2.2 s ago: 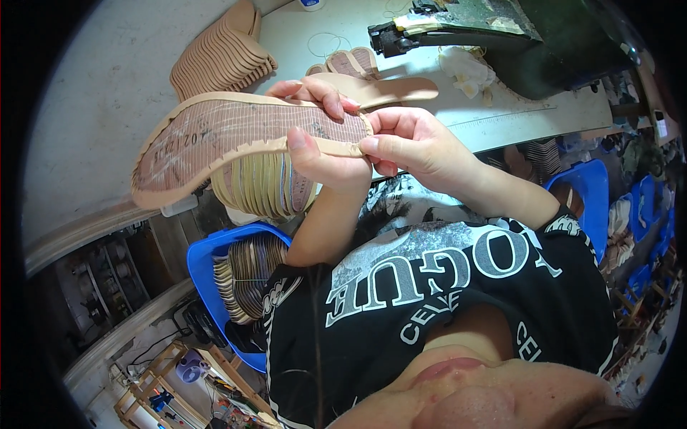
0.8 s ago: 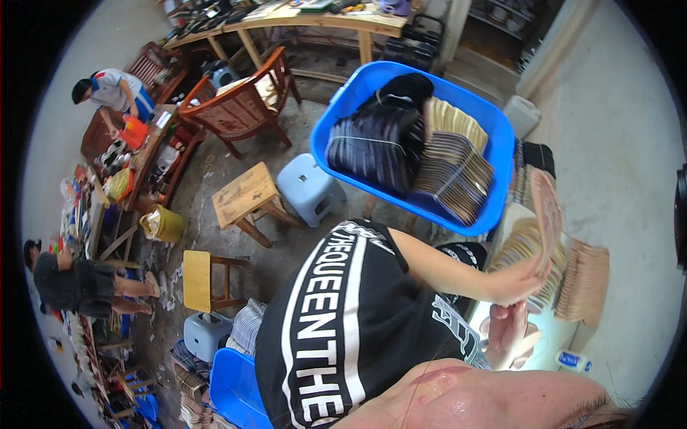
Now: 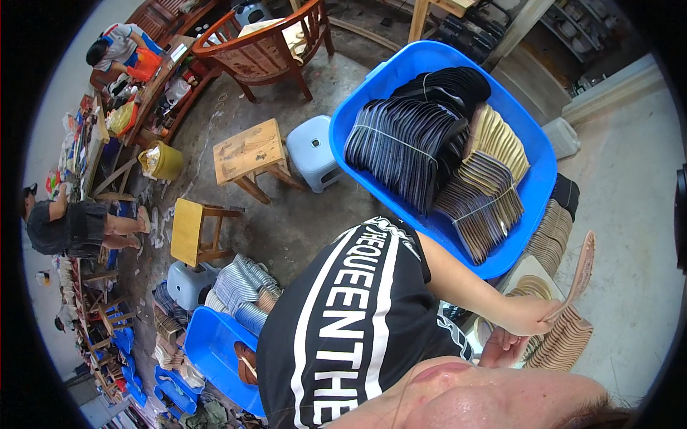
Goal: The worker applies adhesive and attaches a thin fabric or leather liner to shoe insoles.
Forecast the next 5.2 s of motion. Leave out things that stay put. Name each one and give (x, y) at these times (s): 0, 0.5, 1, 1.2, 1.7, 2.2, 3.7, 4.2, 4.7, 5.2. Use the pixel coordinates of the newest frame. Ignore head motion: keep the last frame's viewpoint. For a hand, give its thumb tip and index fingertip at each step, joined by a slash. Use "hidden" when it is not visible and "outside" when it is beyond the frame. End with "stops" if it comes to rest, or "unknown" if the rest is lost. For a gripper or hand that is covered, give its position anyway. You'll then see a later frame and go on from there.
tan-edged pink insole: (577, 283) (568, 297) (532, 279) (492, 336) (482, 366) (467, 415) (505, 398) (486, 411) (506, 354) (514, 359)
left hand: (549, 326)/(548, 320) (572, 285)/(571, 277) (551, 348)/(560, 326) (507, 358)/(509, 334) (498, 387)/(498, 372) (483, 428)/(476, 426) (544, 389)/(533, 399) (538, 365)/(527, 369) (541, 328)/(532, 331) (525, 343)/(520, 340)
right hand: (531, 336)/(524, 332) (538, 339)/(529, 337) (520, 350)/(514, 350) (507, 362)/(508, 355) (496, 396)/(485, 392) (456, 418)/(453, 411) (460, 419)/(467, 411) outside (452, 418)/(461, 417) (438, 427)/outside

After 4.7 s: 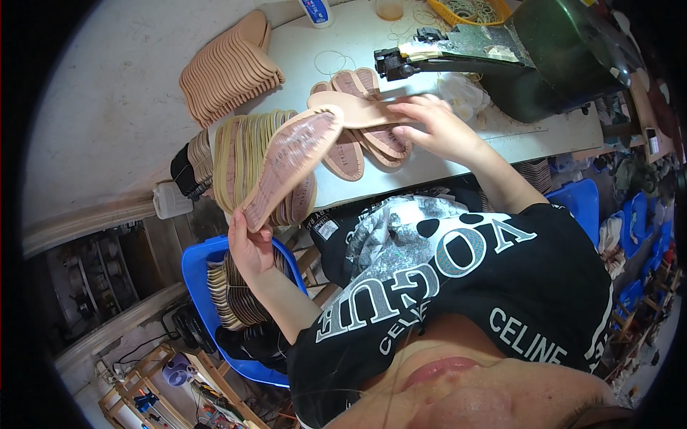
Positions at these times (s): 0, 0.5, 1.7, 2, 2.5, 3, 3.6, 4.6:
tan-edged pink insole: (290, 163) (283, 154) (332, 155) stops
tan-edged pink insole: (360, 109) (382, 122) (339, 132) (375, 114) (367, 118) (426, 117) stops
pink insole with loose yellowish liner edge: hidden hidden hidden hidden (303, 145) (302, 157) (366, 84) (396, 73)
left hand: (235, 212)/(247, 196) (256, 210)/(263, 198) (305, 72)/(297, 69) (308, 171)/(281, 149) (315, 187)/(298, 169) (304, 181)/(288, 178) (353, 57)/(360, 54) (396, 38)/(379, 34)
right hand: (398, 131)/(390, 107) (424, 141)/(421, 118) (298, 73)/(299, 61) (318, 129)/(311, 102) (407, 178)/(394, 158) (460, 179)/(445, 156) (394, 114)/(372, 96) (418, 94)/(399, 96)

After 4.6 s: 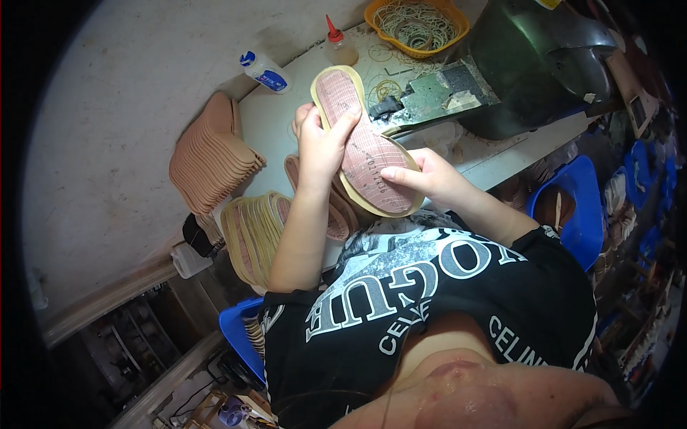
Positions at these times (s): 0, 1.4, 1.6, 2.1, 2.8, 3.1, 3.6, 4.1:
pink insole with loose yellowish liner edge: (363, 148) (340, 136) (337, 141) (342, 174) (357, 204) (358, 208) (364, 211) (364, 208)
left hand: (354, 111)/(337, 104) (355, 128)/(337, 123) (355, 128)/(339, 130) (357, 121)/(345, 145) (340, 177)/(324, 145) (349, 181)/(332, 143) (360, 177)/(352, 147) (361, 176)/(358, 143)
right hand: (385, 176)/(370, 174) (372, 141)/(355, 158) (371, 138)/(356, 154) (368, 132)/(356, 140) (360, 192)/(361, 186) (373, 171)/(378, 170) (381, 160)/(390, 158) (383, 151)/(379, 151)

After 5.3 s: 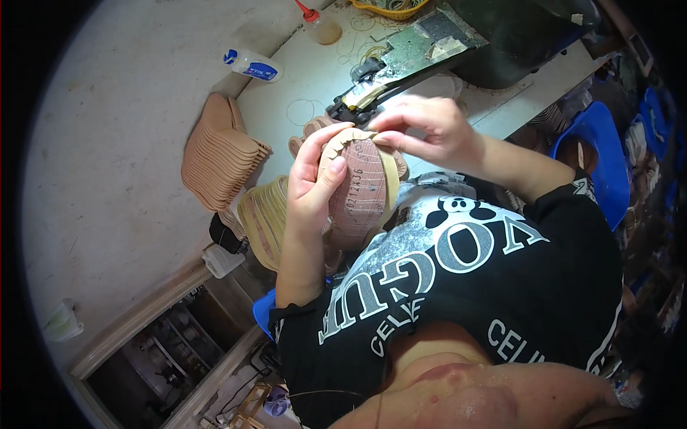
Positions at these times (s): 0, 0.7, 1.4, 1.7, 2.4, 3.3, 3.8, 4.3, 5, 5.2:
pink insole with loose yellowish liner edge: (362, 188) (376, 197) (384, 197) (365, 203) (338, 139) (350, 148) (371, 148) (365, 147) (289, 177) (290, 183)
left hand: (344, 163)/(345, 125) (382, 157)/(372, 122) (390, 166)/(385, 127) (379, 170)/(369, 126) (339, 104)/(335, 111) (355, 109)/(347, 123) (358, 101)/(349, 133) (338, 110)/(333, 138) (334, 177)/(318, 145) (342, 185)/(324, 158)
right hand: (384, 140)/(376, 135) (396, 151)/(400, 141) (404, 147)/(410, 142) (416, 105)/(419, 109) (346, 128)/(332, 131) (366, 132)/(356, 144) (377, 120)/(374, 135) (371, 173)/(359, 165) (350, 183)/(334, 180) (353, 195)/(339, 199)

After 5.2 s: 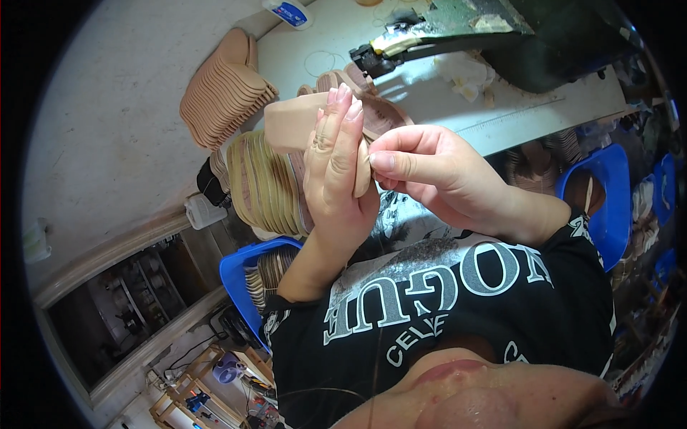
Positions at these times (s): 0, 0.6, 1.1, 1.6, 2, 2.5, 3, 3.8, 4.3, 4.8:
pink insole with loose yellowish liner edge: (306, 124) (293, 128) (299, 125) (293, 124) (292, 109) (289, 124) (338, 190) (338, 193) (343, 192) (331, 196)
left hand: (367, 147)/(357, 104) (362, 153)/(350, 118) (370, 154)/(352, 119) (360, 168)/(347, 135) (342, 151)/(325, 116) (347, 154)/(328, 115) (357, 204)/(345, 180) (337, 172)/(340, 171) (335, 170)/(323, 149) (318, 172)/(304, 143)
right hand: (386, 156)/(363, 159) (379, 164)/(367, 171) (374, 155)/(365, 137) (355, 167)/(344, 150) (347, 154)/(349, 138) (347, 152)/(348, 129) (347, 165)/(340, 161) (354, 160)/(352, 153) (351, 168)/(349, 140) (339, 158)/(341, 138)

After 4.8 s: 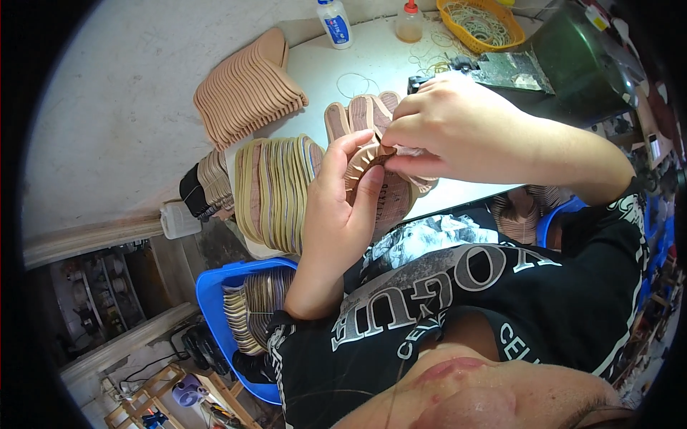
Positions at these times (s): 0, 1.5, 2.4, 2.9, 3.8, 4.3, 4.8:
pink insole with loose yellowish liner edge: (389, 193) (314, 227) (345, 197) (398, 199) (401, 198) (384, 188) (394, 159)
white glue bottle with blue cap: (334, 21) (326, 37) (294, 65) (380, 125) (381, 115) outside (378, 11)
left hand: (380, 168)/(371, 138) (295, 228)/(303, 204) (309, 187)/(310, 152) (366, 182)/(366, 146) (356, 182)/(377, 151) (342, 169)/(364, 144) (369, 149)/(377, 126)
right hand: (404, 158)/(408, 140) (335, 41)/(337, 23) (312, 85)/(296, 32) (431, 143)/(382, 88) (418, 138)/(386, 81) (360, 3)/outside (374, 24)/(388, 10)

